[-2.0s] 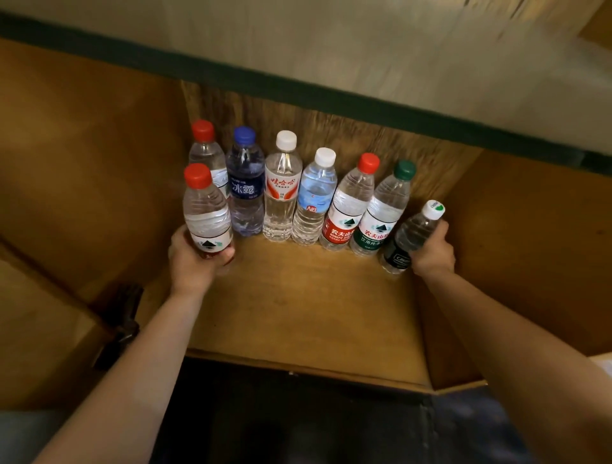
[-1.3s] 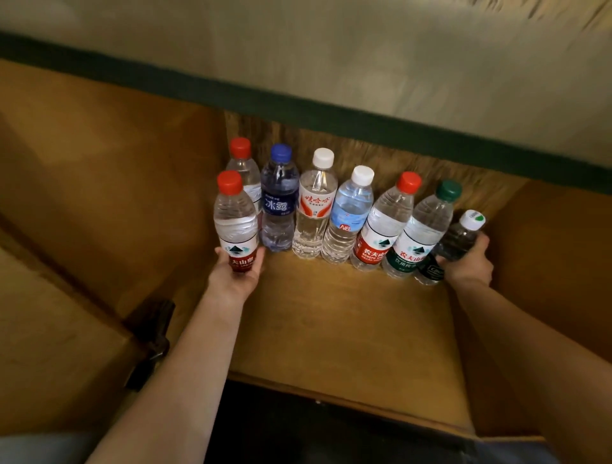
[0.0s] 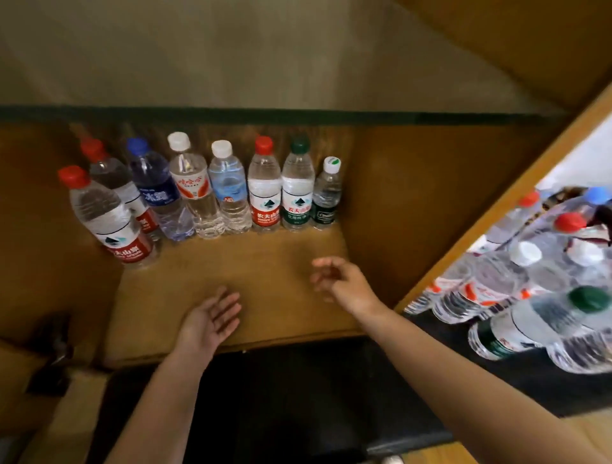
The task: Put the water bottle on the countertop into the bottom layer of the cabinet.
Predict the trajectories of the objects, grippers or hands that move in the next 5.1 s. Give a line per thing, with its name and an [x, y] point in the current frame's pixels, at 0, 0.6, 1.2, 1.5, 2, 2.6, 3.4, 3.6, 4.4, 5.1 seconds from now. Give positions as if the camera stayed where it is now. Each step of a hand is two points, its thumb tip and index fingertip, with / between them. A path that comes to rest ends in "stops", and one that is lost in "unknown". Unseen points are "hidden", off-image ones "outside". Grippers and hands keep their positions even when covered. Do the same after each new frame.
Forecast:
green-capped water bottle with green and white label: [531, 323] [531, 323] [526, 319] [525, 318] [503, 351] [272, 379] [158, 289] [159, 285] [165, 239] [161, 226]
white-capped water bottle with red and white label: [585, 349] [585, 349] [577, 332] [575, 331] [584, 349] [404, 349] [276, 290] [277, 291] [223, 226] [211, 218]
left hand: [215, 294]/[230, 287] [419, 347]/[427, 336] [545, 358]/[526, 304] [556, 349]/[518, 300] [529, 372]/[504, 339] [293, 388]/[270, 370] [189, 303]/[150, 279] [188, 301]/[150, 278] [189, 271]/[153, 260] [192, 274]/[158, 255]
right hand: [322, 283]/[310, 263] [576, 389]/[574, 374] outside outside outside [403, 404]/[417, 330] [236, 325]/[263, 265] [244, 335]/[261, 284] [204, 261]/[219, 229] [199, 251]/[215, 222]

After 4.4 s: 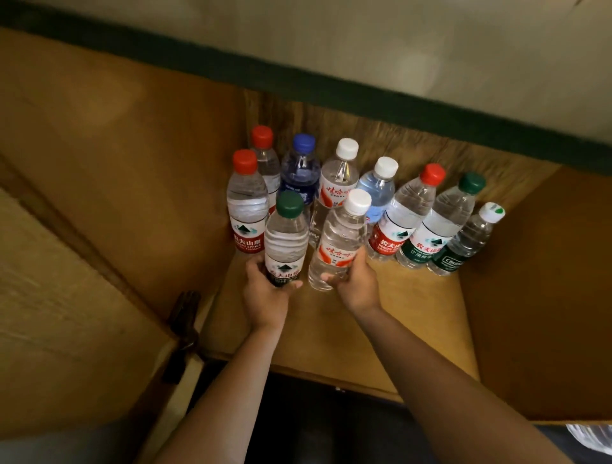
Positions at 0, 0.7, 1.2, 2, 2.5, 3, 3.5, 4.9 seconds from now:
green-capped water bottle with green and white label: [286, 240] [288, 226] [289, 215] [280, 218] stops
white-capped water bottle with red and white label: [339, 241] [332, 230] [329, 226] [330, 223] [323, 223] stops
left hand: [303, 282]/[270, 258] [309, 287]/[278, 255] [307, 275]/[277, 245] [292, 281]/[268, 253] [341, 333]/[349, 319] outside/[531, 455] outside/[573, 349] outside/[537, 445]
right hand: [321, 275]/[342, 245] [316, 263]/[339, 236] [312, 258]/[335, 233] [311, 255]/[333, 230] [388, 336]/[379, 323] outside outside outside

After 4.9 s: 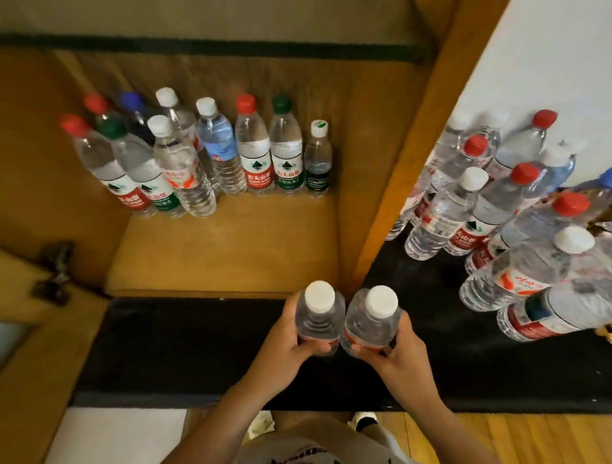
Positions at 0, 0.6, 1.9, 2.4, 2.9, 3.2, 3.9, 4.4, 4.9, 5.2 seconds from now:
white-capped water bottle with red and white label: [319, 318] [204, 229] [217, 204] [213, 174] stops
white-capped water bottle with red and white label: [371, 321] [248, 249] [251, 213] [250, 178] [250, 171] [250, 169] [245, 169] stops
white-capped water bottle with red and white label: [521, 272] [521, 272] [521, 272] [521, 272] [521, 272] [521, 272] [521, 272] [521, 272] [521, 272] [501, 269]
red-capped water bottle with red and white label: [555, 308] [555, 308] [555, 308] [555, 308] [555, 308] [555, 308] [555, 308] [555, 308] [555, 308] [532, 303]
left hand: [333, 342]/[319, 290] [224, 257]/[202, 210] [226, 233]/[219, 223] [226, 204]/[214, 207] [225, 204]/[222, 207] [219, 198]/[226, 205] [218, 214]/[227, 215] [294, 304]/[305, 302] [462, 328]/[461, 293] [532, 292]/[521, 243]
right hand: [348, 346]/[372, 306] [235, 279]/[260, 238] [240, 241]/[266, 217] [243, 206]/[269, 186] [244, 200]/[268, 181] [246, 200]/[268, 181] [248, 204]/[279, 186] [330, 328]/[323, 315] [527, 352]/[556, 335] [534, 316]/[584, 299]

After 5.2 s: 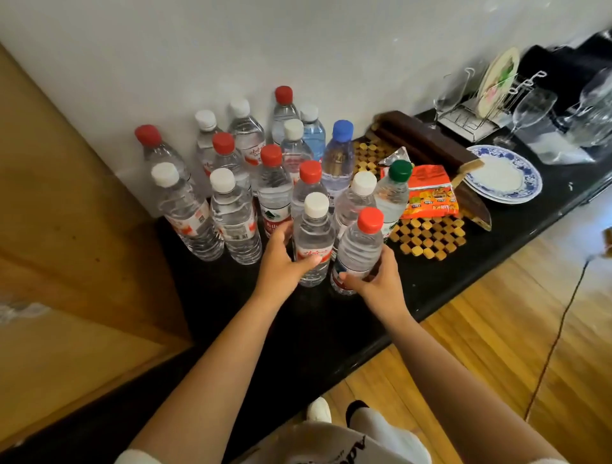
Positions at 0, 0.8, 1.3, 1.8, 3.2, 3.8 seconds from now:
white-capped water bottle with red and white label: [314, 240] [257, 330] outside [15, 303] [45, 250] [30, 254]
red-capped water bottle with red and white label: [358, 253] [321, 314] [167, 388] [109, 289] [102, 227] [88, 232]
left hand: [324, 258]/[301, 219] [261, 354]/[231, 307] outside [8, 330]/outside [61, 284]/[66, 288] [56, 285]/[48, 295]
right hand: [339, 275]/[366, 242] [281, 355]/[297, 315] outside/[103, 413] [30, 339]/[75, 289] [78, 274]/[115, 238] [81, 266]/[117, 246]

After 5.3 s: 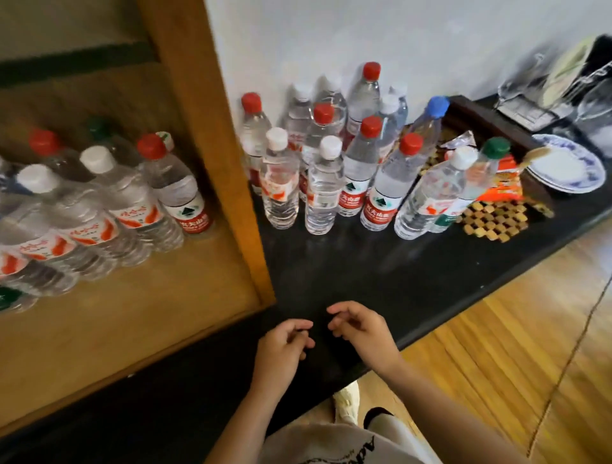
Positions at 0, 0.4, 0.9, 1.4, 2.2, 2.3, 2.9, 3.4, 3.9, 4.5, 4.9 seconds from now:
white-capped water bottle with red and white label: [433, 195] [433, 195] [429, 191] [427, 210] [172, 369] [108, 376] outside outside outside outside outside
green-capped water bottle with green and white label: [469, 187] [469, 187] [458, 187] [467, 200] [240, 348] [194, 355] [61, 319] [88, 307] [42, 310] outside outside
left hand: [302, 331]/[315, 324] [410, 269]/[408, 245] [459, 204]/[434, 165] [455, 219]/[439, 180] [172, 390]/[133, 340] [104, 398]/[49, 359] outside [5, 395]/[15, 395] outside/[9, 376] outside outside
right hand: [337, 323]/[326, 313] [461, 273]/[455, 260] [464, 207]/[486, 162] [458, 211]/[476, 179] [224, 399]/[222, 332] [172, 411]/[174, 338] [22, 365]/[28, 302] [70, 358]/[71, 298] [28, 363]/[33, 303] outside outside

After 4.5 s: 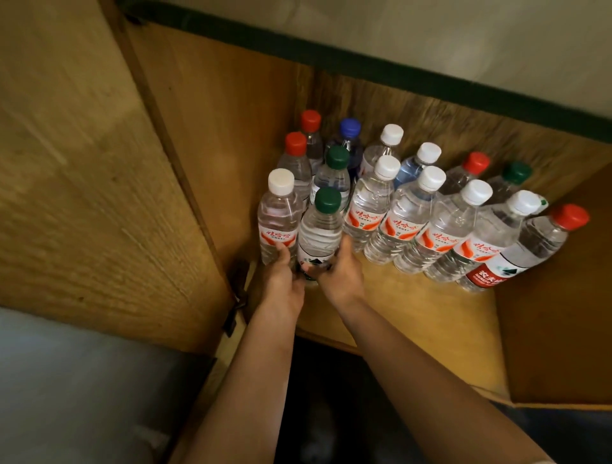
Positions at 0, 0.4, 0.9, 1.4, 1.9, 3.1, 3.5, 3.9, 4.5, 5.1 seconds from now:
white-capped water bottle with red and white label: outside outside outside outside outside outside outside outside [429, 330] [379, 284]
red-capped water bottle with red and white label: outside outside outside outside outside outside outside outside [469, 357] [421, 302]
left hand: [284, 238]/[298, 239] [278, 230]/[288, 236] [270, 225]/[281, 232] [303, 285]/[307, 282] [493, 437]/[505, 437] outside outside outside/[598, 448] [447, 368]/[427, 300] [395, 317]/[377, 264]
right hand: [302, 265]/[328, 236] [302, 253]/[332, 222] [301, 249]/[335, 227] [324, 297]/[344, 265] outside/[559, 454] outside outside outside [448, 387]/[471, 338] [397, 331]/[428, 287]

